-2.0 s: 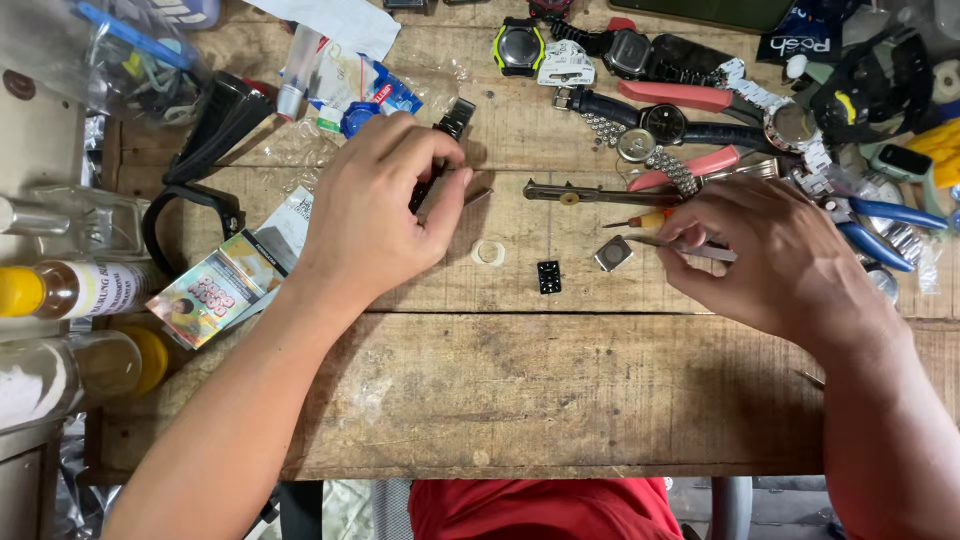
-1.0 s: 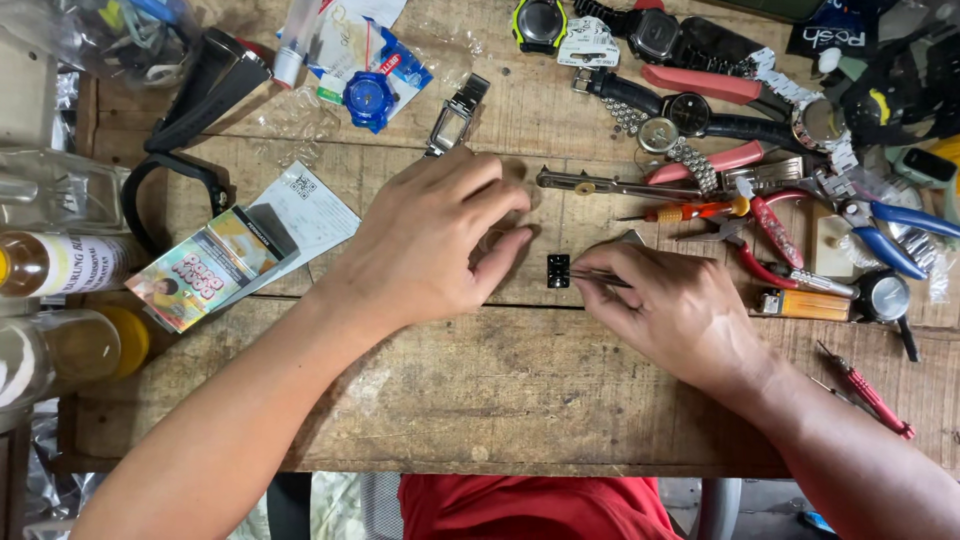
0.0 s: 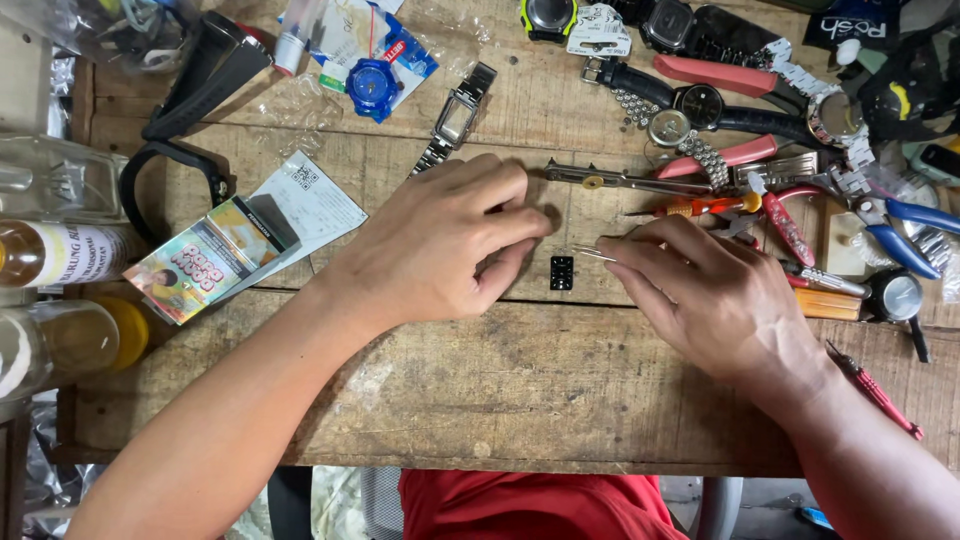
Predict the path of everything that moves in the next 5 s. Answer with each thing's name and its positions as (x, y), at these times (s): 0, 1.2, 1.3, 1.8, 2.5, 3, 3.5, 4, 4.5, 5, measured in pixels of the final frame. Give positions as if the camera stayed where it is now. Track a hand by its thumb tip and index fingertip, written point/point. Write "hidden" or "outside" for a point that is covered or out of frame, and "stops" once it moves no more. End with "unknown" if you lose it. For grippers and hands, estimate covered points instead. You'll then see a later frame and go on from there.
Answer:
metal tweezers: (603, 255) (585, 249) (585, 250) (586, 246) (591, 256) (589, 259) (589, 255) (582, 264) stops
left hand: (529, 242)/(541, 233) (528, 240)/(546, 227) (528, 244)/(543, 228) (536, 247)/(538, 236) (559, 276)/(574, 256) (563, 281)/(570, 265) (563, 280)/(569, 255) (546, 262)/(556, 240) (544, 263)/(552, 246) (545, 264)/(550, 250)
right hand: (612, 264)/(609, 249) (616, 257)/(597, 245) (618, 256)/(596, 244) (611, 244)/(599, 243) (622, 255)/(608, 252) (624, 258)/(605, 255) (622, 256)/(607, 252) (607, 258)/(594, 255) stops

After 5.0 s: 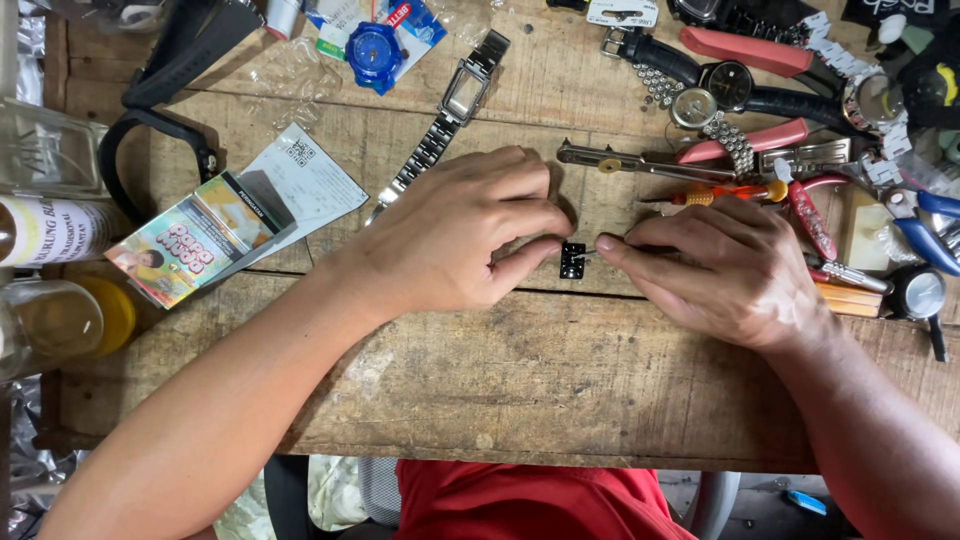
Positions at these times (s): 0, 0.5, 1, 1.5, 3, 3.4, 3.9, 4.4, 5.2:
metal tweezers: (593, 251) (601, 247) (586, 263) (587, 260) (585, 265) (585, 264) (586, 265) (587, 265) (608, 225)
left hand: (556, 252)/(561, 236) (563, 261)/(565, 232) (573, 300)/(575, 242) (575, 296)/(568, 246) (573, 293)/(562, 244) (573, 293)/(562, 244) (572, 292)/(562, 245) (573, 290)/(565, 245) (565, 254)/(559, 211)
right hand: (620, 246)/(601, 245) (622, 241)/(611, 242) (626, 270)/(600, 262) (626, 261)/(599, 257) (645, 271)/(606, 269) (641, 273)/(595, 263) (638, 277)/(591, 263) (642, 282)/(593, 265) (631, 235)/(623, 226)

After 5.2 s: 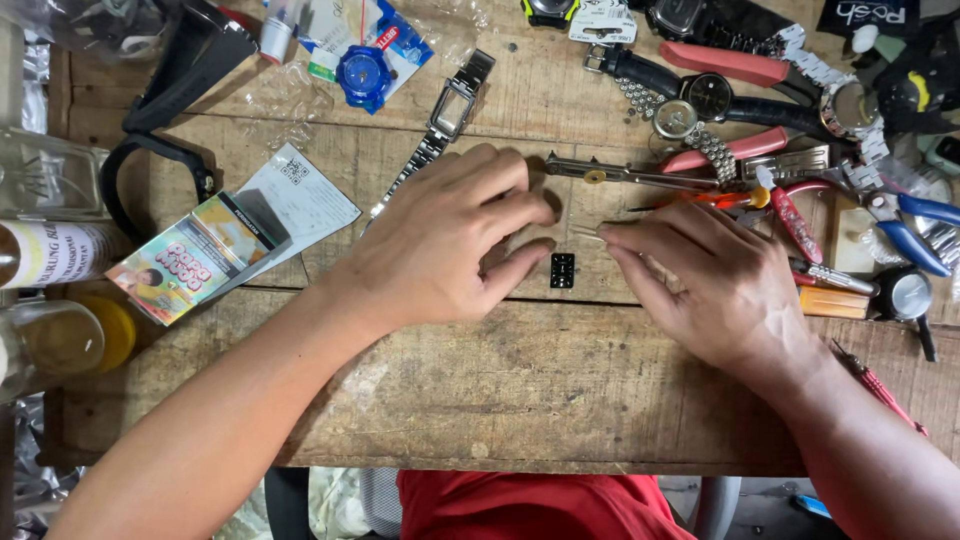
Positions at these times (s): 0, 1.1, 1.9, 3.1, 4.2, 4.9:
metal tweezers: (593, 233) (582, 246) (582, 249) (580, 248) (603, 244) (605, 247)
left hand: (551, 262)/(544, 220) (535, 263)/(548, 246) (535, 260)/(533, 257) (546, 264)/(535, 255) (579, 316)/(556, 245) (553, 284)/(545, 240)
right hand: (615, 242)/(607, 233) (614, 247)/(597, 251) (610, 254)/(606, 261) (608, 260)/(599, 257) (621, 255)/(620, 255) (626, 257)/(623, 254)

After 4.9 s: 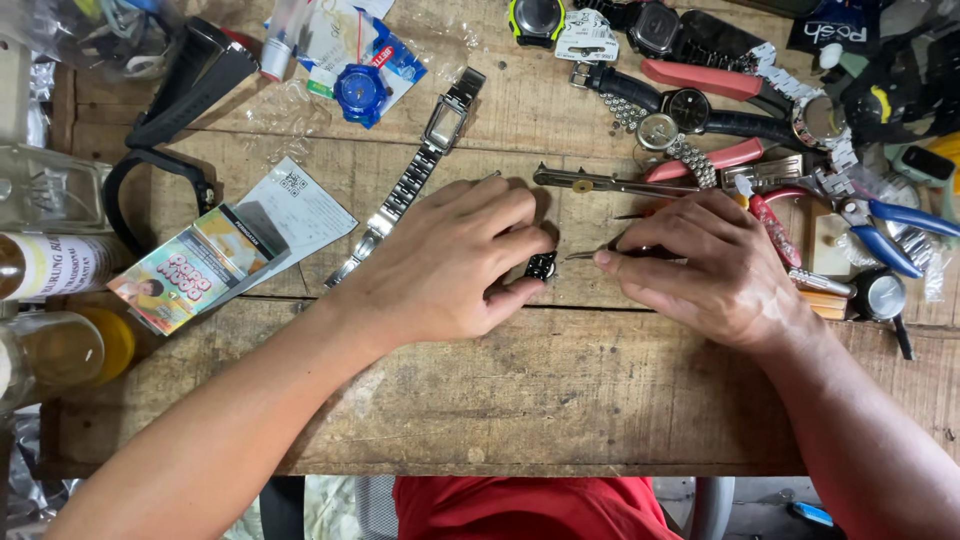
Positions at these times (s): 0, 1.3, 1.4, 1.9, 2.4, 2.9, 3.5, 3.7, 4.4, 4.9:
metal tweezers: (591, 255) (586, 251) (584, 250) (582, 251) (583, 252) (583, 250) (583, 252) (583, 254) (628, 260) (557, 278)
left hand: (542, 292)/(534, 250) (546, 300)/(544, 249) (550, 298)/(541, 251) (547, 296)/(537, 251) (548, 298)/(539, 250) (546, 293)/(540, 252) (541, 293)/(553, 254) stops
right hand: (611, 265)/(607, 262) (607, 257)/(604, 254) (605, 258)/(602, 254) (604, 253)/(604, 259) (604, 254)/(602, 257) (605, 253)/(602, 258) (603, 253)/(604, 263) (599, 254)/(605, 261) (620, 266)/(617, 259) (583, 310)/(566, 286)

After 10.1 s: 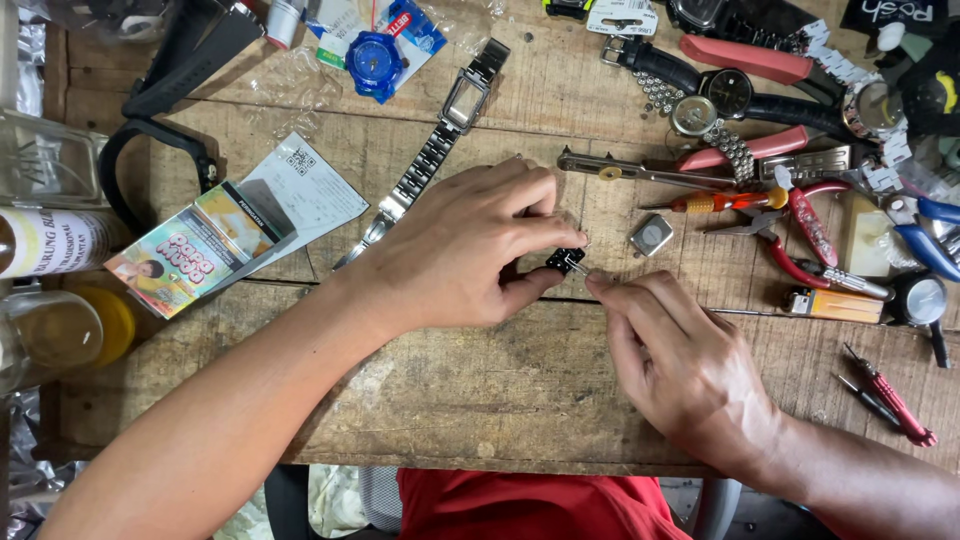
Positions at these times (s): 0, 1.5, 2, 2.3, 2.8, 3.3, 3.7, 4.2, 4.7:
metal tweezers: (581, 268) (582, 271) (619, 243) (609, 245) (607, 243) (610, 243) (634, 247) (628, 277) (683, 254)
left hand: (558, 287)/(584, 241) (557, 284)/(584, 244) (561, 288)/(578, 245) (560, 285)/(577, 244) (563, 286)/(576, 244) (564, 285)/(581, 241) (563, 285)/(583, 241) (561, 284)/(585, 228) (584, 258)/(600, 223)
right hand: (612, 306)/(591, 282) (620, 313)/(590, 290) (659, 274)/(634, 245) (658, 265)/(630, 248) (667, 257)/(627, 246) (654, 251)/(631, 248) (660, 253)/(634, 246) (647, 268)/(595, 234) (641, 250)/(648, 243)

